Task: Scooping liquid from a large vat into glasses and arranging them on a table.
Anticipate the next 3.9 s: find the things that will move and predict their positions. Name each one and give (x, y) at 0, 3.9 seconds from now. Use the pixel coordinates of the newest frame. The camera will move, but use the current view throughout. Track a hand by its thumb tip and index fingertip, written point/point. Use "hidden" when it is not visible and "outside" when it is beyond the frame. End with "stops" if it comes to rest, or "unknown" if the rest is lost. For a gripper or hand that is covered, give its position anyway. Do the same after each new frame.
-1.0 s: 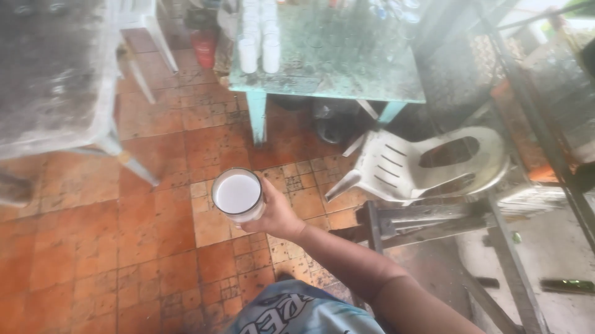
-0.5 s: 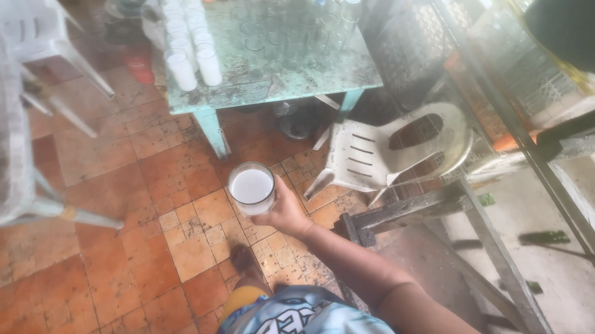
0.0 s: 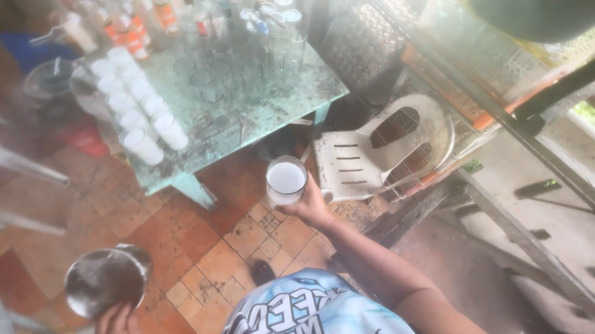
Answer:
clear tall glass: (285, 182) (310, 66)
right hand: (277, 206)/(292, 166) (321, 36)/(332, 23)

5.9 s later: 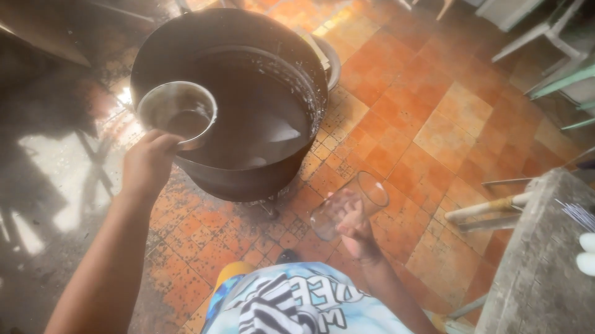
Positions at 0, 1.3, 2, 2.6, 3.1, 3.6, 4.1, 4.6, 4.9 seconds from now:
clear tall glass: (349, 206) (299, 198) (283, 108) (254, 87) (246, 86) (240, 89) (227, 88) (224, 83) (223, 81)
small metal scooping pot: (178, 116) (226, 129) (211, 57) (167, 22) (161, 20) (156, 15) (157, 12) (167, 11) (169, 8)
left hand: (180, 146)/(183, 143) (215, 138)/(218, 140) (192, 75)/(192, 76) (142, 47)/(144, 48) (135, 47)/(136, 45) (130, 41)/(129, 42) (129, 33)/(118, 36) (104, 10)/(128, 31) (104, 5)/(123, 27)
right hand: (335, 229)/(347, 189) (274, 206)/(305, 188) (257, 124)/(290, 103) (231, 105)/(266, 80) (222, 106)/(257, 80) (219, 111)/(252, 81) (209, 112)/(241, 81) (206, 105)/(235, 79) (205, 104)/(234, 77)

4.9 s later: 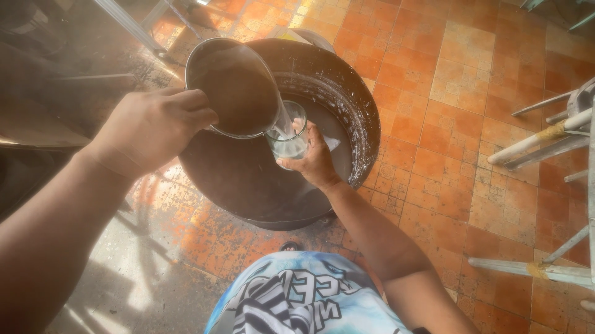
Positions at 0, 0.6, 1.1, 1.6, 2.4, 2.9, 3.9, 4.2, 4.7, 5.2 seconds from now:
clear tall glass: (287, 132) (287, 132) (290, 134) (291, 136) (296, 138) (332, 153) (359, 163) (342, 152) (316, 145) (305, 143)
small metal scooping pot: (233, 88) (236, 84) (245, 85) (261, 84) (256, 79) (242, 123) (263, 131) (246, 105) (219, 94) (216, 91)
left hand: (173, 113)/(198, 127) (177, 105)/(191, 128) (185, 103)/(206, 122) (216, 118)/(224, 132) (217, 104)/(220, 123) (228, 140)/(231, 141) (253, 153)/(256, 151) (234, 131)/(236, 130) (204, 131)/(202, 132) (191, 124)/(204, 128)
right hand: (278, 162)/(296, 123) (278, 163)/(295, 124) (279, 163)/(296, 124) (279, 163)/(298, 124) (283, 164)/(302, 126) (311, 177)/(338, 141) (338, 186)/(367, 153) (324, 177)/(348, 138) (302, 174)/(323, 131) (293, 171)/(313, 127)

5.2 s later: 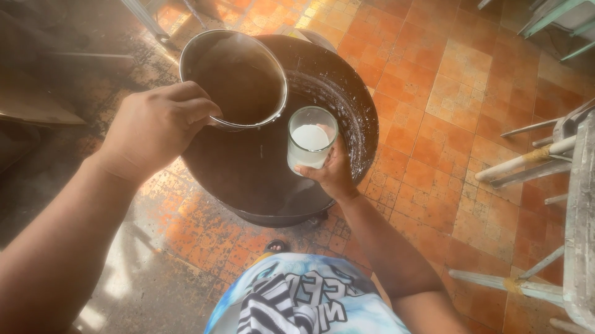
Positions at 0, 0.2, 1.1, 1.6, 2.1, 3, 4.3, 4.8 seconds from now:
clear tall glass: (311, 140) (305, 138) (296, 136) (294, 136) (293, 136) (316, 147) outside outside
small metal scooping pot: (233, 79) (239, 77) (251, 74) (249, 71) (248, 71) (242, 75) hidden hidden
left hand: (205, 109)/(217, 115) (200, 105)/(220, 114) (178, 95)/(197, 120) (175, 92)/(193, 120) (173, 94)/(192, 121) (217, 111)/(221, 116) unknown
right hand: (297, 167)/(320, 125) (292, 163)/(316, 127) (282, 164)/(305, 126) (281, 164)/(304, 130) (279, 164)/(303, 131) (300, 172)/(330, 133) outside outside

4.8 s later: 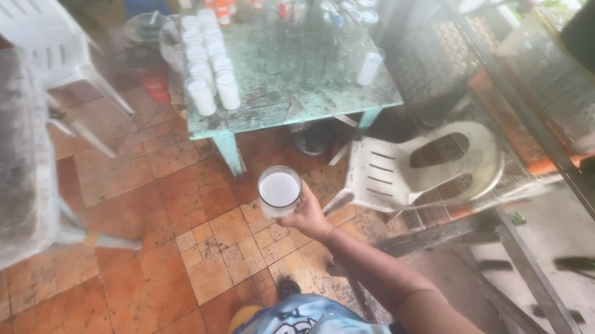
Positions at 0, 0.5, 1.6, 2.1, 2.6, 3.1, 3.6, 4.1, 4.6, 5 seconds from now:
clear tall glass: (279, 192) (317, 155) (348, 92) (339, 94) (338, 94) (338, 83) (343, 80) (392, 11) (387, 18) (373, 38)
small metal scooping pot: hidden hidden (243, 77) (252, 63) (249, 69) (246, 68) (244, 64) (241, 71) (240, 71) (223, 100)
right hand: (271, 222)/(283, 181) (300, 175)/(320, 146) (335, 96)/(356, 86) (333, 98)/(345, 87) (330, 97)/(343, 86) (329, 89)/(345, 70) (338, 86)/(350, 70) (392, 18)/outside (383, 23)/(398, 3) (368, 42)/(381, 27)

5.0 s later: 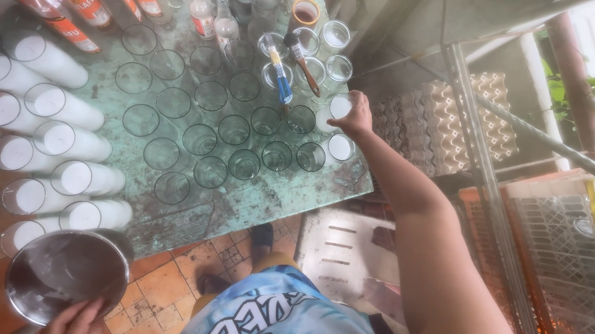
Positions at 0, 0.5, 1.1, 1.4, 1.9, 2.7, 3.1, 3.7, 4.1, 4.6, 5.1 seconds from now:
clear tall glass: (336, 111) (327, 118) (325, 120) (325, 120) (325, 120) (325, 120) hidden hidden hidden hidden hidden
clear tall glass: (310, 157) (310, 157) (310, 157) (310, 157) (304, 173) outside outside outside outside outside outside
small metal scooping pot: (68, 277) (72, 280) (73, 266) (73, 265) (65, 293) outside outside outside outside outside outside
left hand: (98, 314)/(97, 296) (96, 319)/(100, 299) (99, 297)/(99, 288) (94, 294)/(101, 288) (89, 327)/(93, 313) outside outside outside outside outside outside
right hand: (327, 120)/(350, 93) (318, 128)/(338, 101) (346, 150)/(360, 143) (295, 182)/(320, 172) (288, 179)/(319, 172) outside/(162, 309) outside outside outside outside outside

